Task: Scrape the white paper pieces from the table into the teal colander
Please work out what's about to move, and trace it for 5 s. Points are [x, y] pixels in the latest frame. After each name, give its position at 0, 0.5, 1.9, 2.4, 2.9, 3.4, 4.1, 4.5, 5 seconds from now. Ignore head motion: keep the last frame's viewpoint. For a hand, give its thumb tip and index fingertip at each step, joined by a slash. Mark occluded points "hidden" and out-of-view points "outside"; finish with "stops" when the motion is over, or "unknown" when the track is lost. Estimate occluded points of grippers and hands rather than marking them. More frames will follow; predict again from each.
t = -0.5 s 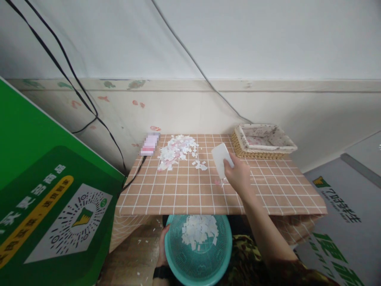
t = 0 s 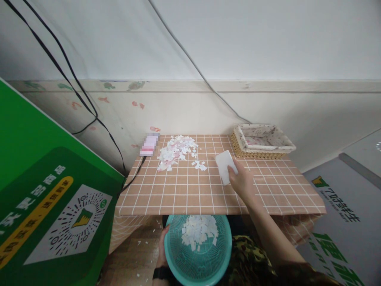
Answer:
white plastic scraper: [226, 166] [204, 168] [193, 172] [189, 175] [201, 167] [194, 187] [212, 186] [208, 193] [216, 187]
small bunch of white paper pieces: [200, 165] [195, 169] [192, 177] [192, 180] [192, 189] [192, 191] [193, 197] stops
right hand: [230, 168]/[231, 159] [211, 170]/[208, 162] [205, 173]/[197, 165] [202, 180]/[193, 171] [207, 172]/[203, 162] [203, 189]/[197, 180] [221, 184]/[220, 177] [218, 185]/[218, 179] [223, 182]/[225, 179]

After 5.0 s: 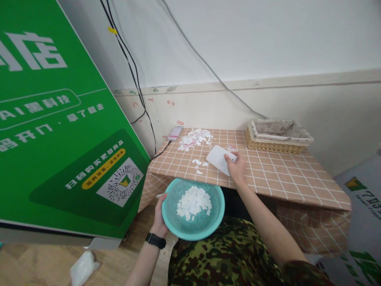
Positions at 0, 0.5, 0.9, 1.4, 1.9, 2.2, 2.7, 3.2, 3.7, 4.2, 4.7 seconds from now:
teal plastic colander: [193, 208] [193, 207] [192, 207] [188, 206] [188, 207] [187, 207] [205, 214] [211, 212] stops
white plastic scraper: [220, 160] [211, 165] [217, 159] [204, 165] [201, 160] [199, 168] [232, 138] [222, 135] [220, 141] [211, 138] [213, 141]
small bunch of white paper pieces: [199, 165] [196, 165] [195, 163] [192, 171] hidden hidden hidden hidden hidden hidden hidden
left hand: [169, 196]/[176, 193] [168, 194]/[174, 193] [168, 193]/[173, 192] [165, 192]/[170, 190] [165, 193]/[170, 191] [165, 193]/[169, 191] [183, 196]/[187, 196] [189, 199]/[191, 198] stops
right hand: [226, 155]/[229, 155] [217, 159]/[220, 159] [222, 155]/[226, 155] [209, 160]/[212, 158] [207, 156]/[210, 154] [205, 162]/[206, 161] [237, 135]/[239, 135] [225, 134]/[226, 131] [225, 138]/[225, 135] [216, 137]/[215, 136] [219, 140]/[219, 140]

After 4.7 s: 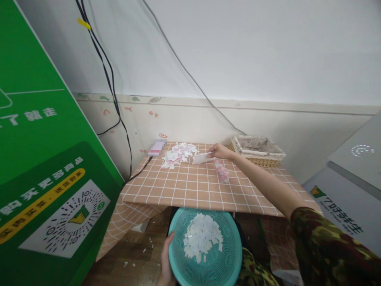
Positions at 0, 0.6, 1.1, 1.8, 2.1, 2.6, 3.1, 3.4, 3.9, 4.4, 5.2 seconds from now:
white plastic scraper: [202, 158] [207, 154] [208, 156] [209, 161] [216, 160] [209, 162] [210, 148] [206, 147] [204, 149] stops
right hand: [209, 157]/[208, 157] [214, 154]/[212, 154] [215, 154]/[214, 154] [217, 158]/[213, 158] [223, 157]/[218, 156] [216, 160]/[211, 158] [217, 148]/[214, 146] [213, 148]/[210, 146] [212, 149]/[209, 147] stops

